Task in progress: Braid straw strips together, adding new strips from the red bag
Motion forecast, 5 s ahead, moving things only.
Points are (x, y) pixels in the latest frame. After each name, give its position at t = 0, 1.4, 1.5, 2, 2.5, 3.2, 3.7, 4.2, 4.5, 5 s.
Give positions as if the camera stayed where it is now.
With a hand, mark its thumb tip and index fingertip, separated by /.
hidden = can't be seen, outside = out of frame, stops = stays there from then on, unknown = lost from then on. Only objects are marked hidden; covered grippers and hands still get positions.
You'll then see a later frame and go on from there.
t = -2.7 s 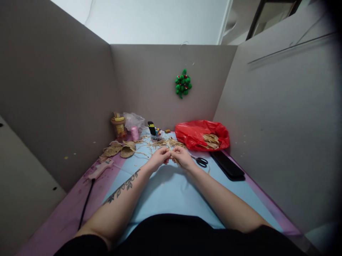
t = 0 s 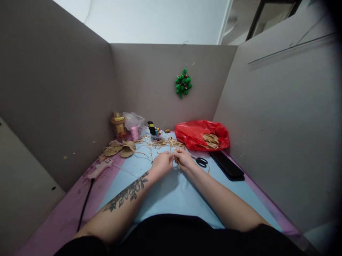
straw braid with loose ends: (173, 156) (168, 151) (168, 151) (169, 151) (167, 152) (171, 152) (171, 153) (176, 155) (171, 153) (171, 152)
left hand: (172, 158)/(174, 160) (168, 150)/(166, 154) (168, 149)/(166, 154) (168, 150)/(166, 154) (167, 149)/(166, 154) (170, 153)/(169, 158) (170, 154)/(169, 158) (175, 159)/(176, 160) (171, 155)/(171, 158) (173, 153)/(171, 157)
right hand: (173, 154)/(176, 155) (172, 154)/(170, 152) (172, 153)/(169, 152) (172, 153)/(172, 157) (169, 156)/(167, 157) (171, 153)/(174, 155) (172, 152)/(174, 154) (174, 152)/(176, 155) (170, 155)/(172, 156) (171, 153)/(173, 153)

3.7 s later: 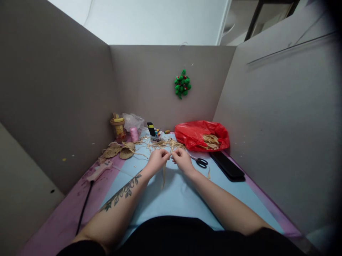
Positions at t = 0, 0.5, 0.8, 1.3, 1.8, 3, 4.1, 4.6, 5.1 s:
straw braid with loose ends: (171, 154) (176, 157) (171, 154) (171, 153) (171, 151) (170, 152) (170, 152) (165, 150) (168, 154)
single straw strip: hidden hidden hidden hidden hidden (205, 138) (208, 131) (181, 147) (172, 157)
left hand: (170, 156)/(169, 159) (175, 160)/(176, 161) (171, 156)/(171, 159) (173, 155)/(170, 158) (170, 154)/(168, 157) (169, 153)/(168, 157) (169, 152)/(168, 156) (165, 148)/(165, 152) (169, 154)/(169, 158)
right hand: (172, 153)/(174, 156) (174, 153)/(176, 156) (170, 156)/(172, 157) (171, 154)/(173, 154) (177, 148)/(178, 149) (203, 136)/(206, 138) (213, 130)/(213, 130) (185, 148)/(183, 146) (173, 157)/(174, 157)

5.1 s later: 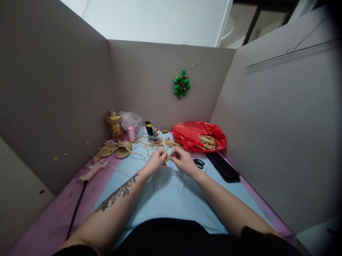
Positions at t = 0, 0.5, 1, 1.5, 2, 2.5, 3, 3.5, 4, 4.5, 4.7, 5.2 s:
straw braid with loose ends: (166, 154) (169, 154) (167, 153) (172, 156) (172, 156) (170, 155) (169, 156) (166, 156) (170, 156) (170, 155) (171, 156) (174, 155)
single straw strip: (169, 157) (171, 157) (166, 166) (163, 172) (169, 172) (168, 170) (166, 174) hidden hidden hidden hidden hidden
left hand: (167, 154)/(166, 158) (169, 154)/(166, 158) (168, 153)/(168, 157) (173, 157)/(172, 161) (173, 157)/(171, 162) (171, 154)/(169, 159) (170, 156)/(167, 159) (167, 155)/(165, 158) (170, 156)/(168, 161) (170, 158)/(169, 160) (171, 158)/(170, 162) (171, 165)/(174, 162)
right hand: (171, 158)/(172, 157) (174, 156)/(172, 152) (177, 156)/(177, 155) (174, 156)/(176, 157) (173, 156)/(176, 155) (173, 156)/(173, 155) (172, 163)/(168, 165) (171, 160)/(168, 159) (169, 157)/(171, 159) (172, 156)/(174, 159) (173, 155)/(174, 159) (174, 155)/(176, 156)

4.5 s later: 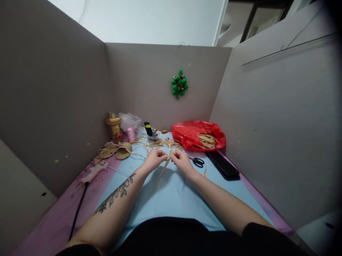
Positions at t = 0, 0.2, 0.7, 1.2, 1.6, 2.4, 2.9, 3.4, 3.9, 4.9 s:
left hand: (169, 157)/(168, 160) (170, 158)/(170, 161) (170, 165)/(173, 161) (170, 158)/(171, 160) (171, 157)/(169, 159) (169, 155)/(168, 159) (169, 155)/(168, 158) (167, 152)/(167, 156) (170, 157)/(169, 162) (172, 158)/(172, 161)
right hand: (171, 156)/(173, 159) (172, 154)/(173, 158) (173, 154)/(175, 156) (171, 155)/(172, 158) (172, 154)/(173, 156) (172, 155)/(173, 156) (170, 159)/(168, 163) (171, 155)/(171, 155) (170, 157)/(173, 159) (174, 154)/(175, 157)

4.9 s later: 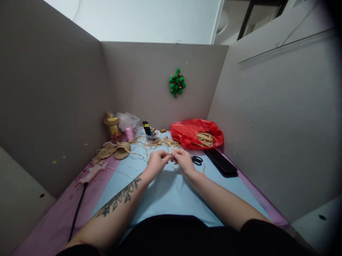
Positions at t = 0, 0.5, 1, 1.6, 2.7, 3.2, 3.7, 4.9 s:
left hand: (171, 156)/(171, 160) (177, 166)/(177, 161) (170, 158)/(170, 161) (171, 155)/(168, 159) (166, 155)/(164, 159) (165, 155)/(164, 157) (166, 153)/(166, 158) (173, 160)/(175, 161)
right hand: (172, 153)/(173, 156) (173, 154)/(177, 156) (169, 155)/(171, 158) (169, 155)/(172, 155) (172, 156)/(174, 157) (166, 161)/(165, 165) (169, 154)/(170, 156) (173, 153)/(175, 155)

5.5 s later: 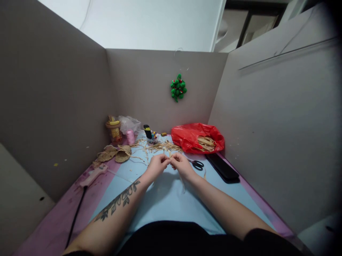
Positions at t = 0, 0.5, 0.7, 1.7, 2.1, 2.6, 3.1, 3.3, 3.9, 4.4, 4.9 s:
left hand: (170, 161)/(169, 165) (170, 160)/(169, 163) (168, 159)/(167, 162) (163, 158)/(163, 161) (166, 157)/(166, 161) (170, 158)/(168, 161) (170, 162)/(169, 160) (171, 162)/(171, 162) (173, 164)/(177, 163) (172, 162)/(172, 163) (171, 160)/(169, 164)
right hand: (170, 160)/(172, 161) (170, 159)/(172, 162) (171, 159)/(171, 159) (164, 168)/(162, 165) (168, 161)/(167, 160) (171, 159)/(172, 163) (173, 159)/(173, 162) (173, 158)/(173, 161) (175, 156)/(177, 160) (172, 157)/(173, 160) (172, 158)/(173, 160)

